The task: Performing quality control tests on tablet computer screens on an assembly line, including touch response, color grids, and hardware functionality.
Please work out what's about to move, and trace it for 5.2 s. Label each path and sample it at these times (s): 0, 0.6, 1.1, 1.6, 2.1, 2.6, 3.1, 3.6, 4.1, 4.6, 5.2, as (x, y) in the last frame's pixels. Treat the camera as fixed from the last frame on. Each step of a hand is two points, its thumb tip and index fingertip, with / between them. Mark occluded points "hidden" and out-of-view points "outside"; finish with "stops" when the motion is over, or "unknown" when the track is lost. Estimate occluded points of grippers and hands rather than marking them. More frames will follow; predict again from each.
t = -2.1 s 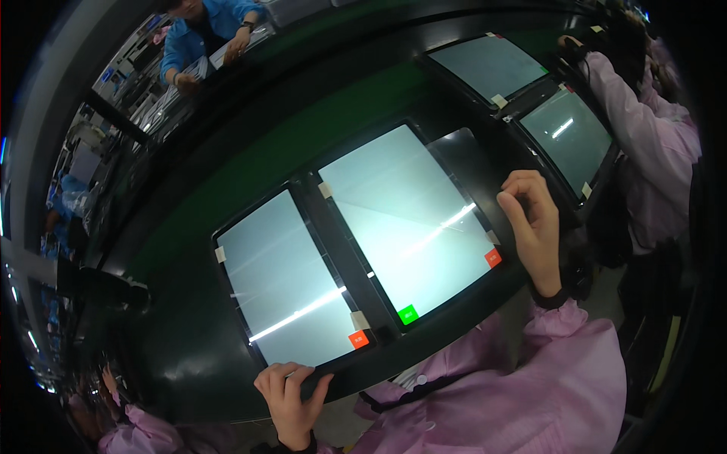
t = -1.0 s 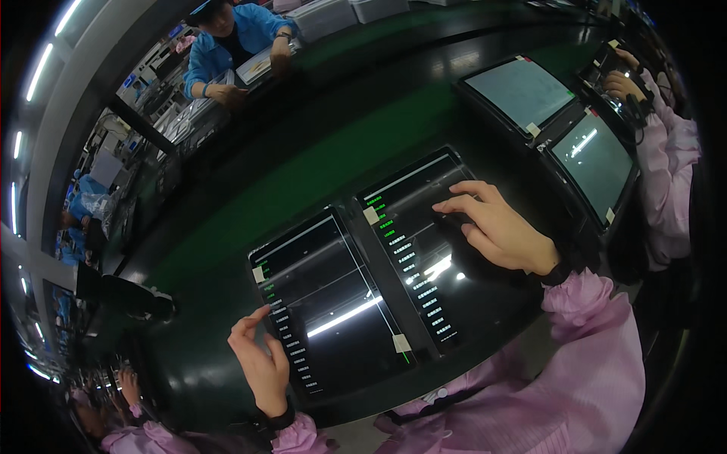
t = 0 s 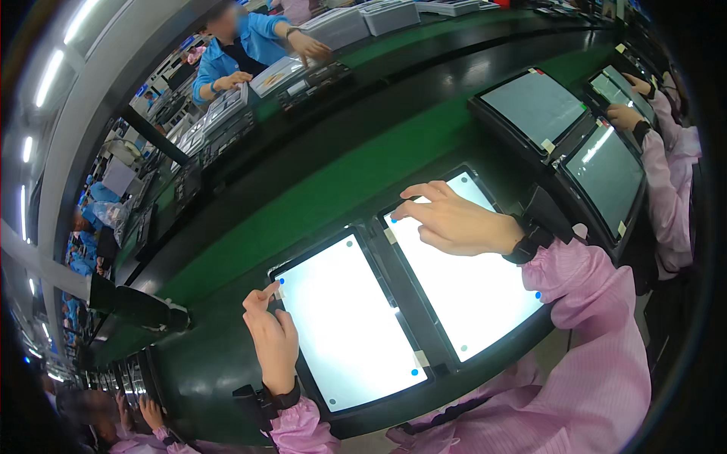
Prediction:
left hand: (276, 316)/(265, 294) (298, 328)/(290, 307) (373, 388)/(371, 367) (406, 405)/(407, 386) (346, 369)/(336, 347) (330, 274)/(329, 245) (327, 344)/(323, 317) (328, 421)/(321, 394) (318, 385)/(309, 360) (331, 287)/(328, 256) (327, 415)/(321, 391)
right hand: (426, 229)/(407, 217) (455, 246)/(436, 234) (527, 288)/(506, 270) (551, 305)/(531, 286) (557, 254)/(538, 225) (488, 197)/(471, 178) (495, 276)/(478, 257) (492, 363)/(469, 339) (527, 332)/(509, 308) (559, 310)/(553, 280) (553, 317)/(546, 287)

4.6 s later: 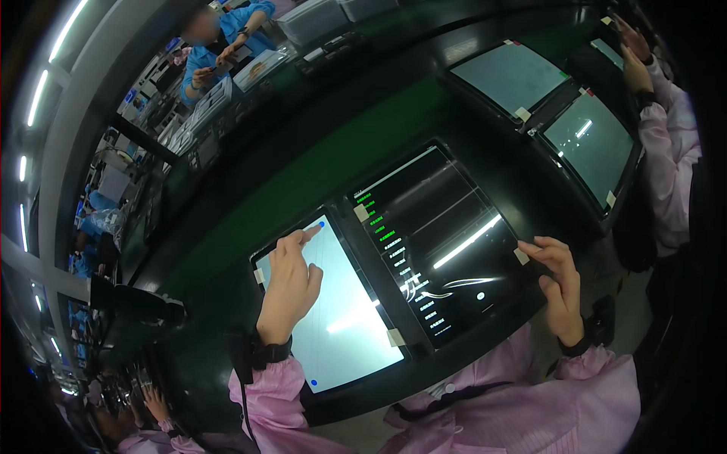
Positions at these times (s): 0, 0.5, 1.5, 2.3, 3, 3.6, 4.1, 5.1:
left hand: (309, 268)/(303, 239) (313, 397)/(304, 372) (282, 372)/(267, 350) (301, 261)/(296, 228) (262, 288)/(254, 265) (316, 406)/(296, 385) (394, 391)/(389, 358) (344, 321)/(335, 283)
right hand: (544, 286)/(535, 254) (539, 293)/(528, 262) (492, 254)/(466, 225) (404, 200)/(379, 179) (464, 159)/(451, 141) (536, 293)/(523, 269) (466, 354)/(447, 327) (429, 259)/(413, 232)

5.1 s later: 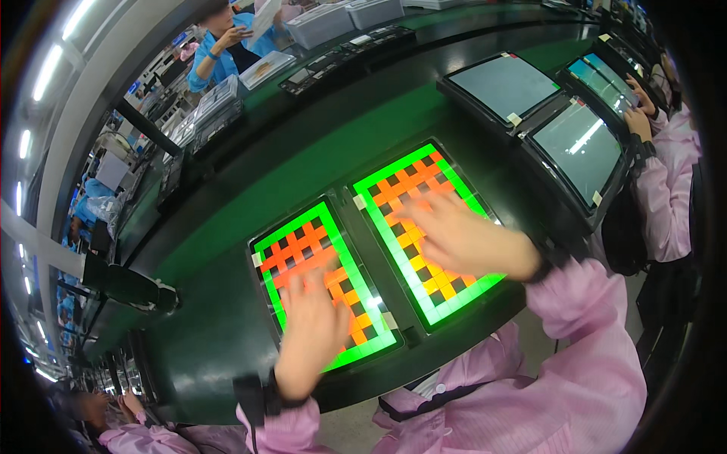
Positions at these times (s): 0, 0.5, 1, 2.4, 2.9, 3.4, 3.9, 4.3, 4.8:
left hand: (338, 307)/(330, 268) (302, 294)/(295, 261) (344, 323)/(343, 287) (299, 352)/(294, 316) (285, 278)/(275, 243) (329, 352)/(323, 308) (356, 396)/(355, 348) (308, 386)/(296, 358) (331, 383)/(325, 362)
right hand: (422, 246)/(407, 221) (429, 219)/(410, 195) (438, 268)/(423, 255) (464, 187)/(443, 168) (474, 322)/(453, 296) (449, 222)/(432, 194) (441, 179)/(423, 158) (498, 238)/(476, 216) (485, 198)/(469, 177)

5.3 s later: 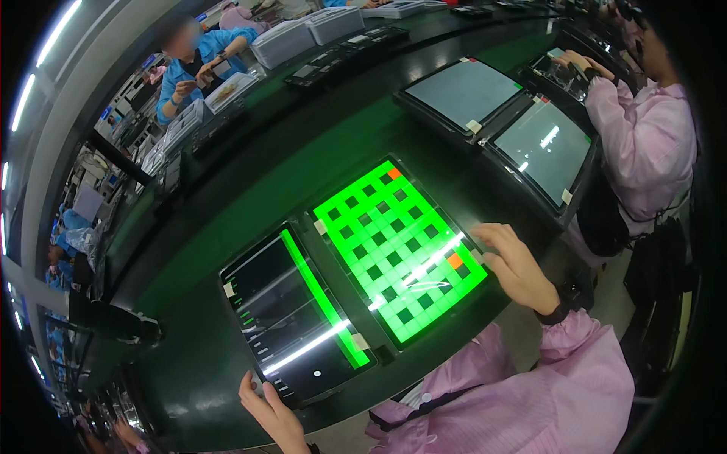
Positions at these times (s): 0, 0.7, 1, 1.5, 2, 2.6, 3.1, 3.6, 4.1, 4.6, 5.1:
black tablet with tape tabs: (295, 316) (295, 316) (291, 316) (247, 358) (198, 381) (181, 397) (176, 392) stops
black tablet with tape tabs: (398, 250) (398, 250) (396, 252) (345, 306) (268, 349) (225, 380) (215, 380) stops
left hand: (268, 385)/(250, 375) (257, 377)/(266, 368) (258, 377)/(268, 368) (226, 405)/(236, 398) (186, 413)/(191, 406) (167, 426)/(163, 424) (344, 396)/(330, 387) (330, 392)/(325, 388) (324, 368)/(319, 358) (295, 415)/(289, 399) (263, 352)/(246, 329)
right hand: (491, 264)/(475, 239) (403, 164)/(414, 144) (461, 213)/(448, 215) (412, 240)/(413, 230) (446, 266)/(437, 243) (454, 300)/(445, 278) (451, 302)/(452, 296) (469, 237)/(474, 232) (445, 317)/(429, 311) (439, 318)/(414, 313) (403, 242)/(381, 225)

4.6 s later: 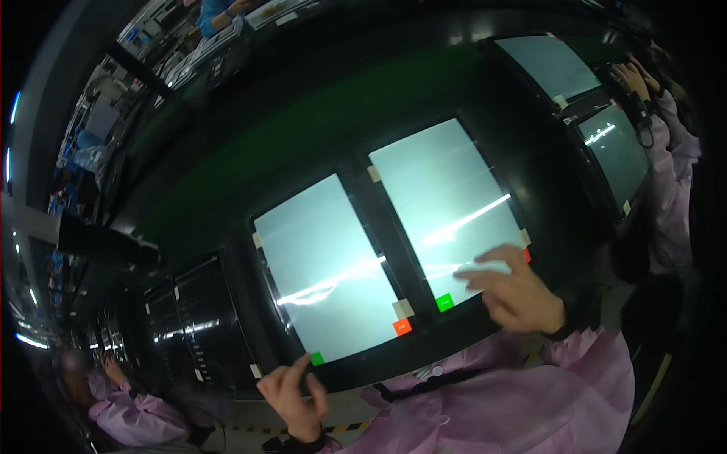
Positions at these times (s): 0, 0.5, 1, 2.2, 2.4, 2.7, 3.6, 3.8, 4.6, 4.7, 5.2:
left hand: (305, 376)/(303, 357) (280, 296)/(265, 268) (261, 283)/(243, 252) (307, 301)/(294, 265) (339, 325)/(326, 293) (374, 353)/(368, 321) (341, 344)/(329, 317) (289, 249)/(283, 219) (299, 304)/(296, 276) (320, 322)/(316, 296) (379, 365)/(380, 338)
right hand: (491, 295)/(470, 284) (474, 199)/(455, 174) (467, 175)/(441, 148) (465, 211)/(437, 189) (490, 229)/(469, 206) (522, 257)/(504, 229) (542, 249)/(526, 212) (498, 175)/(476, 147) (497, 153)/(483, 121) (495, 153)/(480, 122) (493, 151)/(477, 123)

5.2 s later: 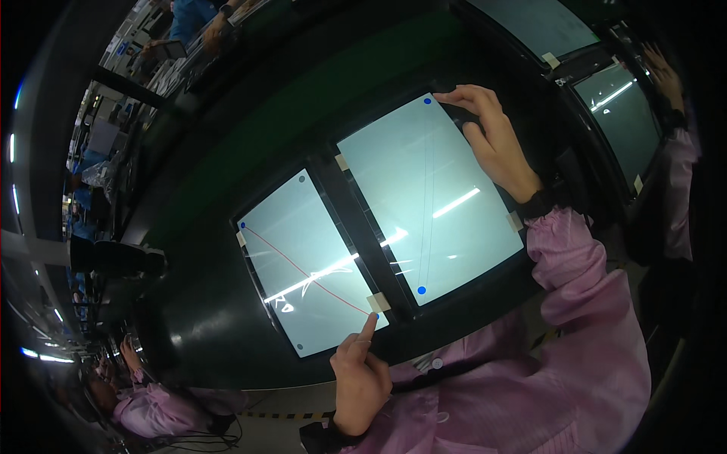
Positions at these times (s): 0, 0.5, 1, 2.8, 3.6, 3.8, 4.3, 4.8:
left hand: (365, 358)/(362, 333) (278, 232)/(275, 202) (290, 220)/(288, 191) (273, 368)/(256, 368) (272, 369)/(253, 362) (271, 369)/(254, 362) (258, 362)/(239, 354) (268, 301)/(254, 282)
right hand: (473, 126)/(452, 96) (465, 129)/(445, 105) (456, 128)/(441, 106) (466, 126)/(443, 100) (465, 302)/(437, 279) (463, 316)/(437, 294) (493, 257)/(453, 216) (460, 197)/(433, 170)

